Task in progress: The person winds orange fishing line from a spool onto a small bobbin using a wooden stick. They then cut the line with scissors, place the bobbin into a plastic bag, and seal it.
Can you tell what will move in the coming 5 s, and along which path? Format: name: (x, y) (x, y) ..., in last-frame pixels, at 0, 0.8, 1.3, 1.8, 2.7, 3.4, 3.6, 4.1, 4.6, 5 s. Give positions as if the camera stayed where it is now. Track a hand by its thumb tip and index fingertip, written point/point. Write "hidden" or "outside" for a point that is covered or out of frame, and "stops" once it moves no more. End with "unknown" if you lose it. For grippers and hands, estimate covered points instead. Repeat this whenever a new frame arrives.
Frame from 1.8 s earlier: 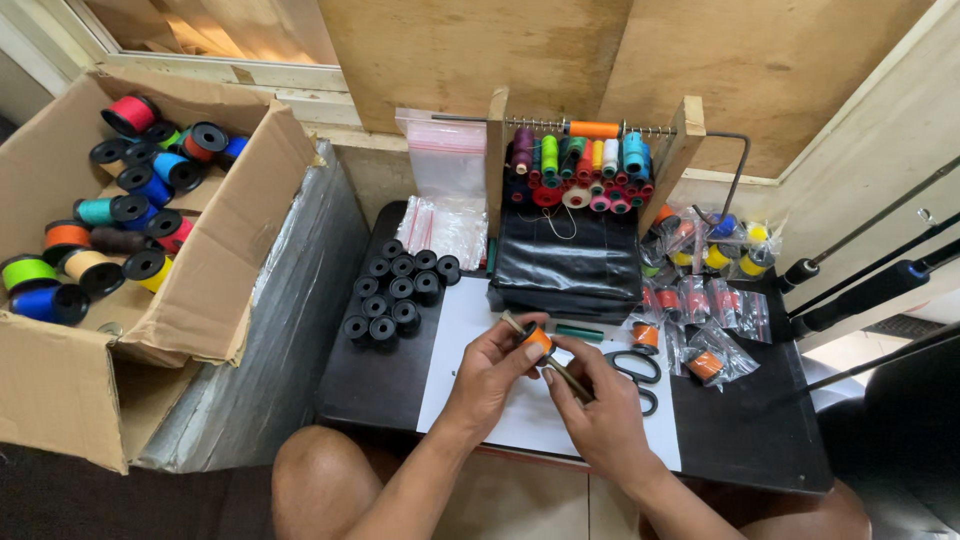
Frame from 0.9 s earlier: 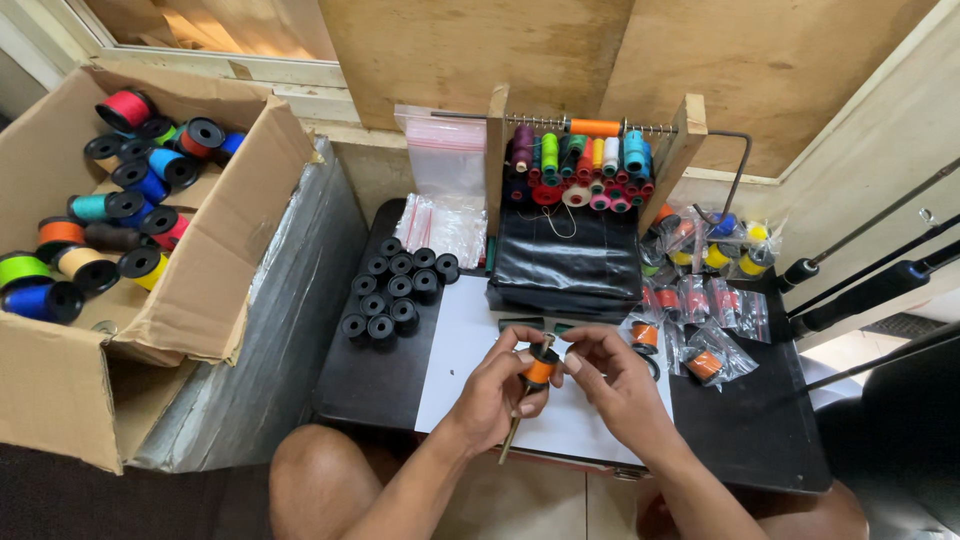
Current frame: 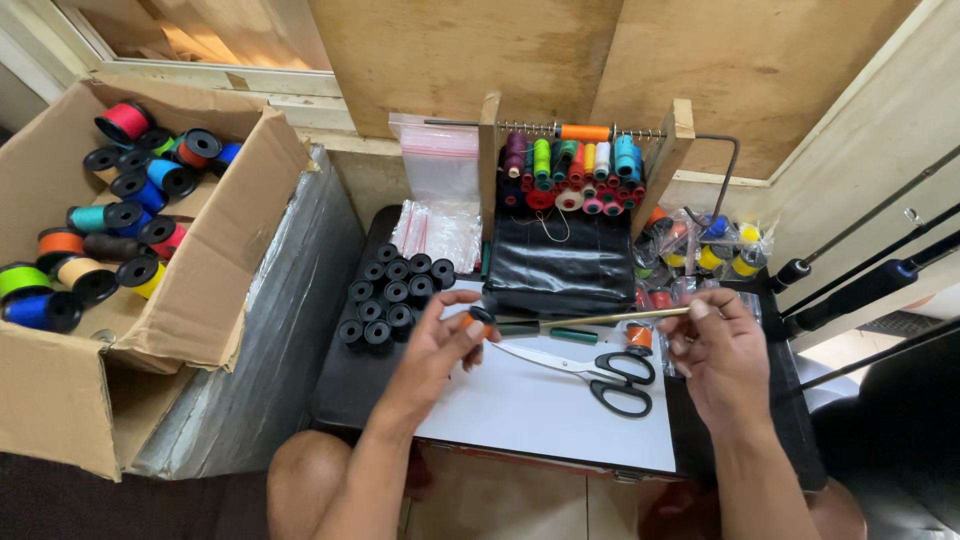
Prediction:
small black bobbin with orange line: (477, 321) (418, 303) (506, 351) (503, 345) (412, 287) (408, 283) (412, 284) (543, 394) (560, 385) (558, 386)
thin brass-colored stick: (615, 316) (511, 366) (541, 377) (522, 372) stops
small clear zip bag: hidden hidden hidden hidden hidden (447, 230) (460, 237) (545, 331) (560, 350) (552, 343)
left hand: (478, 328)/(477, 300) (418, 309)/(415, 290) (514, 360)/(515, 344) (512, 355)/(511, 339) (420, 290)/(406, 275) (412, 284)/(406, 267) (417, 288)/(412, 265) (548, 415)/(561, 378) (568, 407)/(574, 371) (562, 390)/(566, 388)
right hand: (696, 302)/(691, 300) (555, 378)/(561, 375) (550, 383)/(558, 370) (553, 370)/(565, 349) (425, 232)/(447, 227) (441, 201)/(454, 206) (457, 210)/(468, 215) (564, 350)/(590, 368) (584, 357)/(576, 351) (557, 405)/(550, 361)

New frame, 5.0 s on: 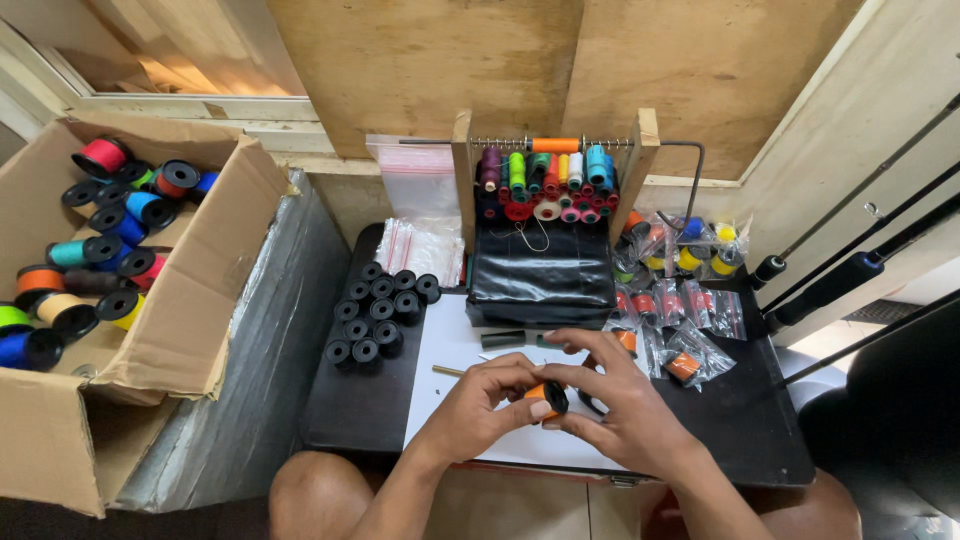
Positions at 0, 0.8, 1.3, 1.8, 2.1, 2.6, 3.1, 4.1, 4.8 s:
small black bobbin with orange line: (545, 399) (602, 369) (568, 384) (538, 382) (526, 389) (539, 398) (550, 372) (564, 367) (554, 379)
small clear zip bag: (537, 355) (545, 371) (537, 355) (513, 342) (506, 349) (511, 348) (521, 356) stops
left hand: (548, 402)/(553, 400) (528, 374)/(538, 355) (525, 360)/(522, 356) (524, 358)/(516, 366) (516, 355)/(524, 363) (528, 365)/(522, 378) (517, 374)/(516, 382) (532, 374)/(533, 375) (536, 370)/(534, 376)
right hand: (545, 417)/(536, 374) (597, 390)/(607, 353) (571, 400)/(555, 369) (535, 395)/(539, 363) (525, 400)/(526, 367) (536, 419)/(527, 378) (544, 390)/(543, 354) (562, 386)/(565, 353) (552, 400)/(556, 364)

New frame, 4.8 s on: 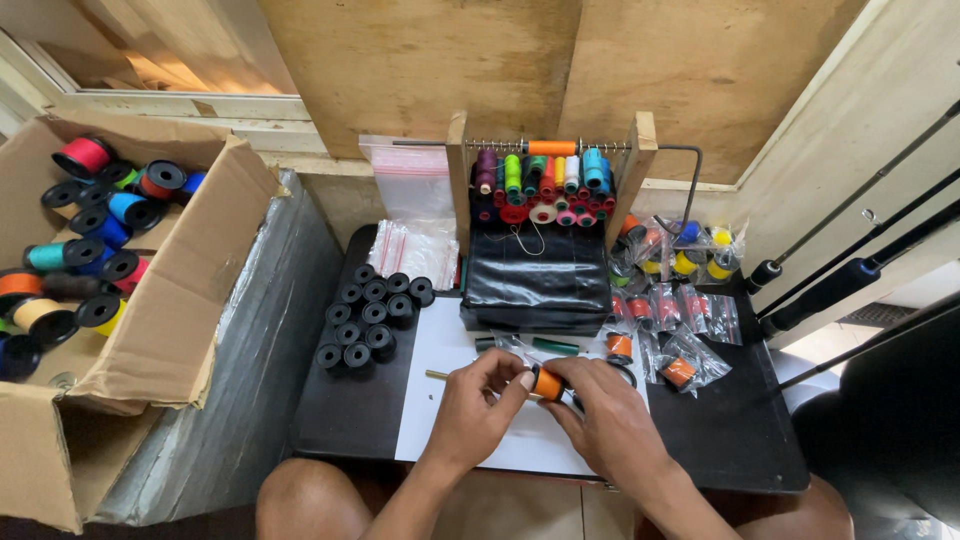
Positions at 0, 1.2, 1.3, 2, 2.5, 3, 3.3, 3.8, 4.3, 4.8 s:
small black bobbin with orange line: (547, 384) (549, 384) (548, 383) (533, 381) (540, 363) (539, 355) (543, 377) (524, 374) (541, 371) (537, 360)
small clear zip bag: (521, 357) (525, 358) (524, 357) (526, 349) (537, 346) (536, 355) (543, 378) (521, 374) (527, 374) (523, 360)
left hand: (529, 376)/(527, 382) (524, 384)/(525, 383) (521, 382)/(524, 382) (513, 371)/(513, 378) (521, 379)/(523, 353) (532, 395)/(557, 362) (533, 398)/(545, 361) (532, 389)/(526, 361) (543, 388)/(537, 347) (524, 372)/(506, 321)
right hand: (545, 405)/(550, 368) (550, 402)/(551, 372) (544, 404)/(552, 372) (533, 405)/(531, 367) (549, 383)/(547, 373) (557, 381)/(555, 370) (555, 383)/(558, 379) (544, 392)/(542, 375) (551, 381)/(550, 386) (549, 387)/(558, 350)

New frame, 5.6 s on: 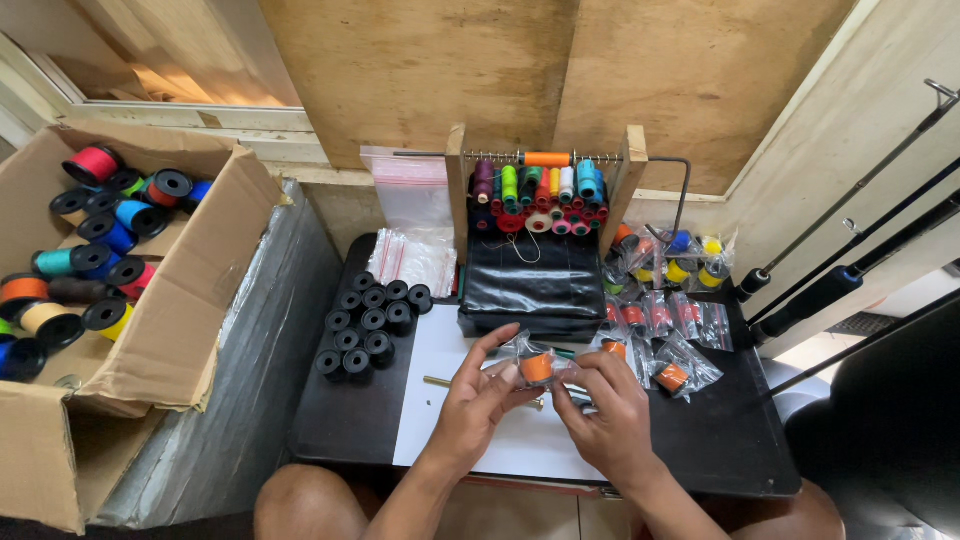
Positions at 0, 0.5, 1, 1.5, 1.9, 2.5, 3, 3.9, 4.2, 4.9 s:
small black bobbin with orange line: (535, 368) (523, 365) (511, 366) (520, 379) (528, 381) (535, 380) (541, 374) (538, 396) (536, 402) (538, 415)
small clear zip bag: (531, 363) (526, 362) (526, 364) (538, 358) (520, 358) (521, 356) (525, 351) (532, 374) (534, 378) (538, 397)
left hand: (515, 368)/(519, 328) (533, 385)/(515, 330) (525, 378)/(517, 338) (527, 379)/(518, 360) (527, 381)/(516, 367) (523, 373)/(527, 363) (538, 387)/(523, 370) (533, 382)/(539, 374) (540, 386)/(534, 388) (532, 381)/(532, 386)
right hand: (558, 377)/(564, 377) (538, 391)/(541, 388) (556, 379)/(554, 377) (539, 393)/(547, 369) (544, 390)/(553, 364) (541, 387)/(538, 366) (544, 379)/(539, 379) (557, 379)/(556, 379) (545, 387)/(546, 367) (548, 383)/(547, 384)

